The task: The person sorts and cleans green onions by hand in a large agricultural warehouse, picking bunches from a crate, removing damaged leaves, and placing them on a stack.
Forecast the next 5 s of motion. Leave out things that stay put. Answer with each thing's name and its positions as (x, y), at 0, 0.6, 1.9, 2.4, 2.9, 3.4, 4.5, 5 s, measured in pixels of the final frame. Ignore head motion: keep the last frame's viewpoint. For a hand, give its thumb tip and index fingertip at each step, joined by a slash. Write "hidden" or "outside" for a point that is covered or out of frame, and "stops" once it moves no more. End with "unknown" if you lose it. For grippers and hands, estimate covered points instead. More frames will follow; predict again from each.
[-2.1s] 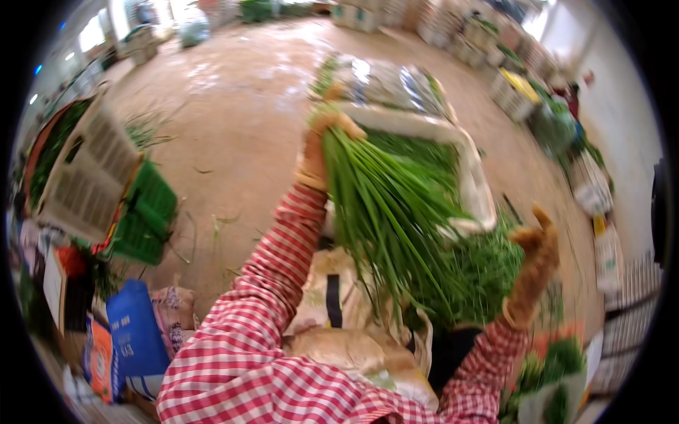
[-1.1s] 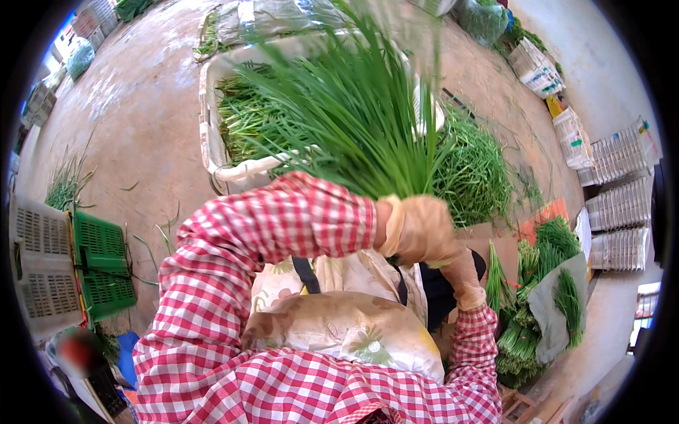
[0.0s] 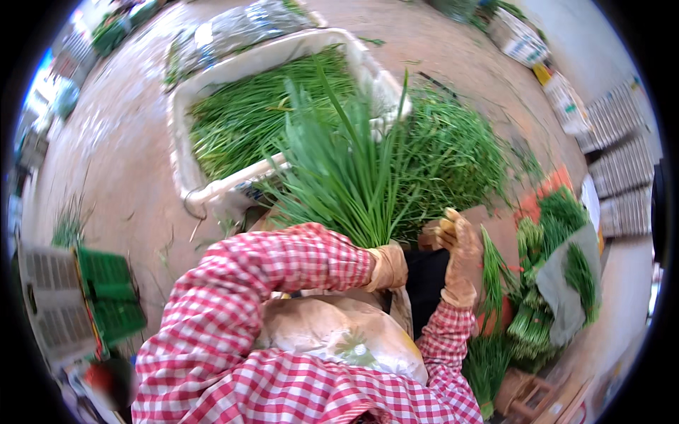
bunch of green onions: (350, 180) (304, 201) (431, 155) (559, 234) (579, 256) (500, 269) (527, 283) (505, 266)
left hand: (390, 271)/(387, 272) (367, 276)/(369, 272) (479, 265)/(481, 261) (526, 115)/(519, 86) (526, 105)/(550, 113) (401, 172)/(403, 181) (432, 274)/(455, 262) (424, 271)/(448, 262)
right hand: (462, 223)/(454, 212) (365, 229)/(380, 201) (466, 273)/(481, 254) (412, 174)/(520, 132) (543, 257)/(562, 232) (475, 260)/(486, 249) (515, 283)/(534, 275) (459, 254)/(500, 237)

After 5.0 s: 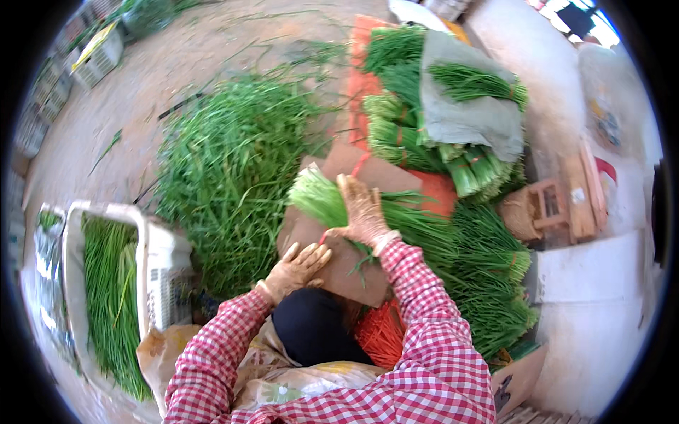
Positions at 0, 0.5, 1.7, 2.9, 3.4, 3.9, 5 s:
bunch of green onions: hidden hidden hidden (144, 298) (142, 296) (118, 339) (91, 396)
left hand: (321, 285)/(328, 254) (312, 270)/(322, 247) (243, 335)/(239, 309) (158, 287)/(131, 286) (146, 290)/(140, 291) (114, 337)/(115, 325) (109, 354)/(86, 328)
right hand: (329, 235)/(344, 176) (317, 239)/(325, 183) (345, 215)/(360, 166) (148, 271)/(143, 255) (149, 270)/(144, 257) (118, 272)/(105, 244) unknown

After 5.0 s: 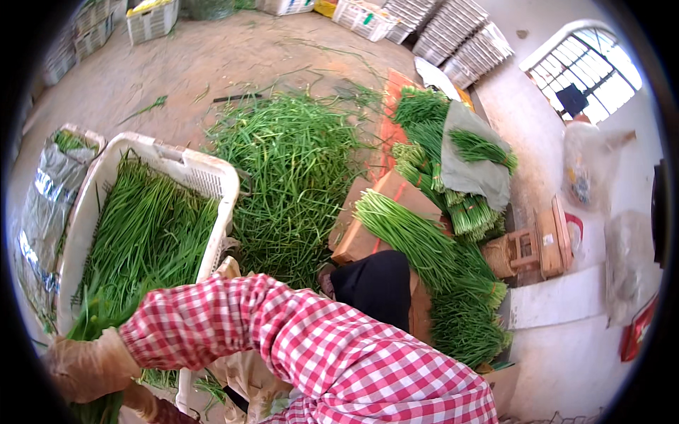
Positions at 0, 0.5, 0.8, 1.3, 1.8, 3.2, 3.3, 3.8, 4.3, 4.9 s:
bunch of green onions: (95, 355) (123, 305) (280, 258) (176, 325) (294, 366) (289, 369) (287, 371) (289, 377) (294, 387) (271, 385)
left hand: (170, 298)/(135, 258) (99, 357)/(107, 291) (212, 287)/(243, 266) (181, 343)/(180, 300) (300, 402)/(292, 383) (304, 415)/(288, 396) (302, 416)/(285, 397) (298, 417)/(290, 395) outside/(277, 399) outside/(263, 402)

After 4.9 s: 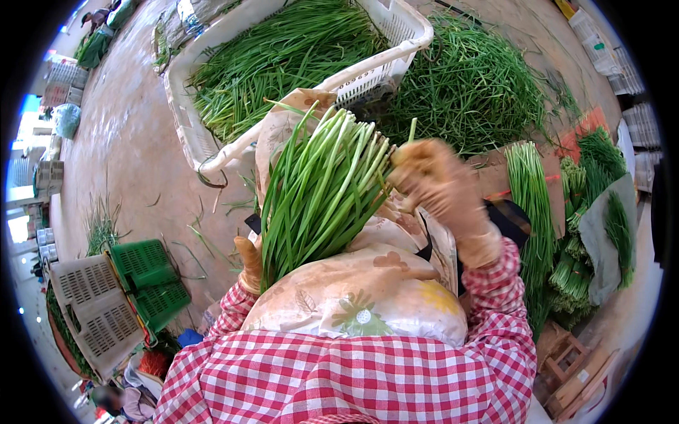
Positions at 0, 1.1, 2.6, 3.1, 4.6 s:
bunch of green onions: (316, 196) (319, 193) (333, 189) (315, 178) (312, 190)
left hand: (236, 240)/(291, 211) (234, 228)/(288, 209) (297, 212)/(324, 200) (273, 212)/(305, 201) (266, 221)/(280, 215)
right hand: (413, 159)/(409, 145) (514, 97)/(524, 92) (464, 144)/(434, 148) (523, 75)/(516, 58) (398, 171)/(400, 150)

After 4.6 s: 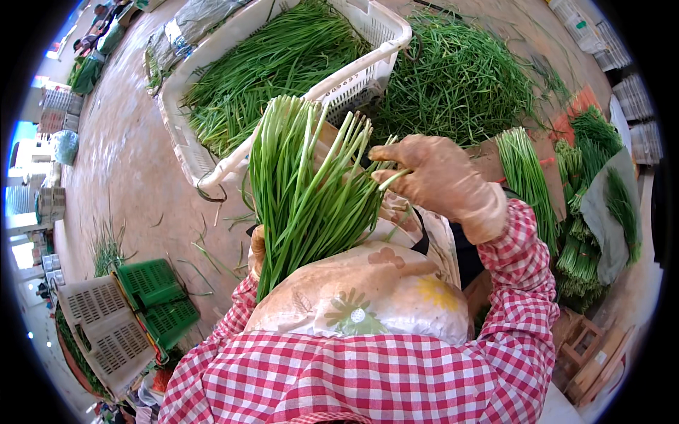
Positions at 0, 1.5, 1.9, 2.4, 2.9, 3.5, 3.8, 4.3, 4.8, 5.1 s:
bunch of green onions: (308, 196) (298, 202) (304, 197) (303, 200) (318, 196) (352, 190) (350, 190) (313, 187) (370, 200) (368, 194)
left hand: (265, 230)/(278, 223) (260, 234)/(285, 220) (261, 239)/(284, 223) (267, 240)/(289, 222) (269, 247)/(287, 225) (325, 252)/(331, 228) (318, 254)/(323, 229) (294, 234)/(297, 213) (285, 175)/(302, 135) (294, 189)/(331, 188)
right hand: (385, 167)/(386, 147) (391, 187)/(386, 141) (442, 79)/(435, 72) (369, 181)/(364, 171) (448, 77)/(448, 65) (357, 125)/(355, 85) (432, 44)/(425, 36) (382, 196)/(372, 190) (404, 157)/(374, 148) (399, 145)/(368, 146)

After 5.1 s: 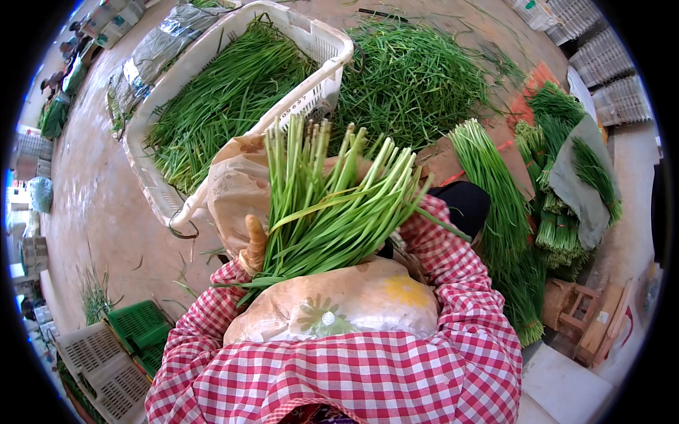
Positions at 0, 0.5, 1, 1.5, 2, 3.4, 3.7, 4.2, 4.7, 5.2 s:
bunch of green onions: (329, 212) (288, 219) (286, 219) (272, 222) (277, 219) stops
left hand: (259, 217)/(295, 211) (248, 258)/(282, 241) (251, 260)/(277, 236) (197, 258)/(259, 233) (213, 262)/(267, 242) (205, 255)/(262, 230) (208, 255)/(251, 225) (204, 268)/(257, 236) (205, 273)/(257, 237) (205, 271)/(244, 237)
right hand: (350, 161)/(322, 167) (403, 165)/(382, 167) (349, 175)/(347, 140) (319, 184)/(317, 164) (333, 146)/(326, 132) (324, 259)/(322, 252) (437, 55)/(422, 44) (389, 88)/(386, 56) (346, 176)/(345, 166) (410, 92)/(410, 97)

